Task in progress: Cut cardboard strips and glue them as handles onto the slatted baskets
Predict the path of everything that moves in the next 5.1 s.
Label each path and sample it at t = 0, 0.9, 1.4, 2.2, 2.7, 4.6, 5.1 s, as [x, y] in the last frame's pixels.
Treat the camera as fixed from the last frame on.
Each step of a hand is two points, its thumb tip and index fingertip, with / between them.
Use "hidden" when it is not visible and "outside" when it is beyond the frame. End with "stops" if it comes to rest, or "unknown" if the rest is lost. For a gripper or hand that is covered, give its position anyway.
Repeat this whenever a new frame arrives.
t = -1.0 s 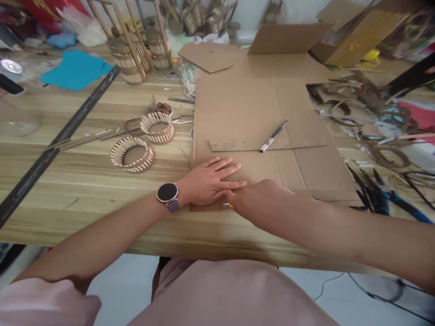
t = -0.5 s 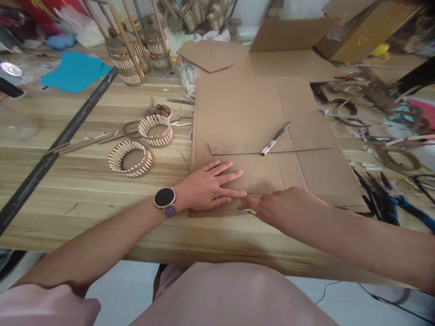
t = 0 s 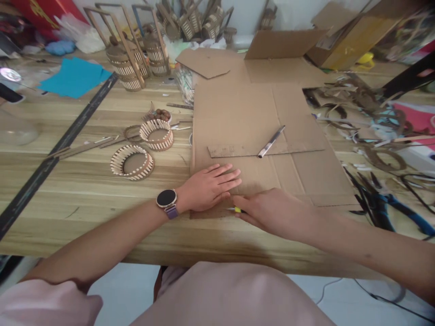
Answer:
yellow and black utility knife: [238, 210] [222, 213] [256, 210] [222, 213] [218, 214] [223, 215] [212, 214]
right hand: [241, 213]/[245, 210] [250, 219]/[226, 207] [256, 210]/[257, 212] [231, 208]/[228, 208] [245, 216]/[221, 207] [249, 212]/[231, 208] [230, 212]/[222, 211]

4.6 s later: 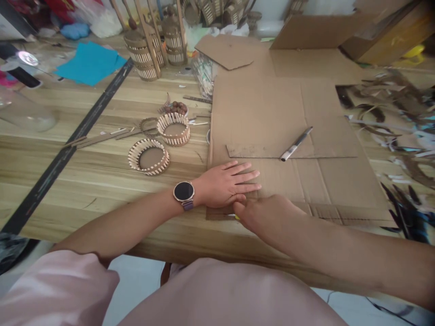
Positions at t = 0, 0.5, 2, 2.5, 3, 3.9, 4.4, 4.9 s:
yellow and black utility knife: [237, 216] [224, 219] [214, 218] [232, 220] [252, 223] [389, 179] stops
left hand: [244, 199]/[258, 187] [244, 196]/[257, 185] [245, 196]/[258, 184] [245, 197]/[258, 184] [245, 197]/[257, 182] [217, 208]/[205, 187] [229, 209]/[220, 189] [214, 196]/[205, 176]
right hand: [268, 218]/[247, 211] [248, 216]/[238, 214] [244, 222]/[234, 216] unknown

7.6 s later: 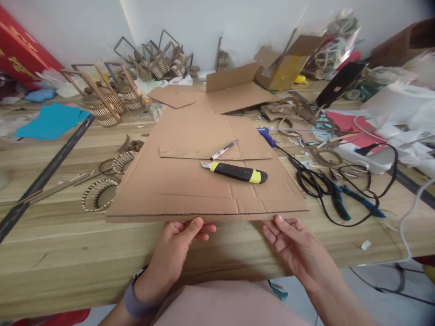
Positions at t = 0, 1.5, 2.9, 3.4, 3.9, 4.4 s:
yellow and black utility knife: [236, 172] [236, 172] [236, 172] [224, 190] [280, 229] [337, 234]
large cardboard sheet: [207, 161] [210, 159] [209, 164] [212, 166] stops
left hand: [205, 217]/[208, 223] [200, 201]/[200, 204] [162, 231]/[172, 222] [189, 251]/[184, 214] stops
right hand: [276, 216]/[283, 224] [264, 197]/[269, 198] [266, 212]/[268, 218] [239, 198]/[233, 186] [291, 234]/[275, 226] [342, 235]/[323, 237]

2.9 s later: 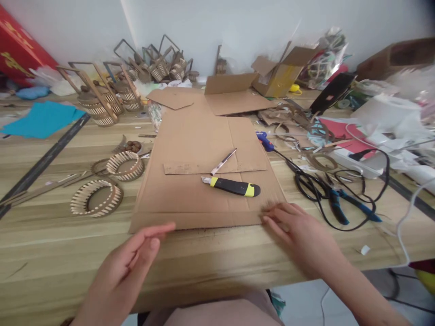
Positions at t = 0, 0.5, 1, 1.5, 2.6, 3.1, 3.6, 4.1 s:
yellow and black utility knife: [232, 187] [226, 194] [285, 234] [336, 234] [278, 134] [284, 140] [331, 215] [329, 229]
left hand: [158, 236]/[168, 226] [186, 258]/[181, 218] [186, 258]/[181, 219] [185, 259]/[182, 221] [200, 244]/[212, 215] [202, 244]/[212, 215] [203, 247]/[212, 215] [202, 248]/[212, 216]
right hand: [266, 216]/[267, 222] [238, 201]/[231, 189] [294, 238]/[276, 230] [343, 239]/[324, 241] [276, 142]/[273, 141] [285, 149]/[281, 143] [327, 225]/[331, 217] [326, 236]/[312, 216]

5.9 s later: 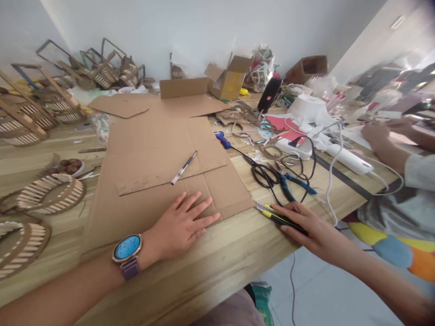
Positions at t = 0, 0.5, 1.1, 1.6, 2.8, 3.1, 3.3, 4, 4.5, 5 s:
yellow and black utility knife: [281, 219] [280, 218] [279, 224] [278, 228] [268, 207] [268, 208] [268, 216] [256, 217] [252, 217] [247, 227]
left hand: [205, 230]/[219, 217] [206, 242]/[218, 219] [200, 234]/[215, 222] [199, 233]/[215, 221] [204, 221]/[216, 207] [204, 221]/[216, 208] [204, 221]/[216, 207] [190, 235]/[203, 211] [184, 241]/[197, 217] [184, 240]/[198, 216]
right hand: [281, 225]/[268, 206] [278, 223]/[267, 204] [279, 230]/[267, 210] [277, 234]/[265, 213] [267, 213]/[259, 196] [266, 214]/[256, 199] [264, 217]/[255, 201] [255, 220]/[246, 203] [253, 223]/[243, 206] [247, 231]/[237, 211]

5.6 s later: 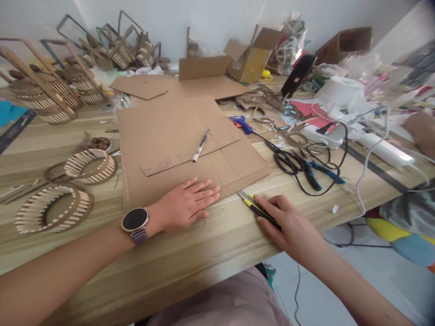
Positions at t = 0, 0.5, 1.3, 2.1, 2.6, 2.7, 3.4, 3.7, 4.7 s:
yellow and black utility knife: [260, 211] [259, 213] [254, 215] [246, 223] [252, 212] [249, 214] [233, 226] [229, 229] [199, 256]
left hand: [210, 215]/[219, 196] [187, 214]/[200, 198] [185, 213]/[198, 199] [188, 214]/[199, 199] [186, 202]/[197, 189] [186, 201]/[197, 189] [186, 200]/[197, 189] stops
right hand: [262, 217]/[251, 199] [258, 217]/[251, 198] [255, 221]/[247, 202] [247, 227]/[238, 206] [251, 218]/[243, 199] [249, 222]/[241, 202] [235, 233]/[225, 212] [231, 236]/[221, 214] [211, 262]/[191, 240]

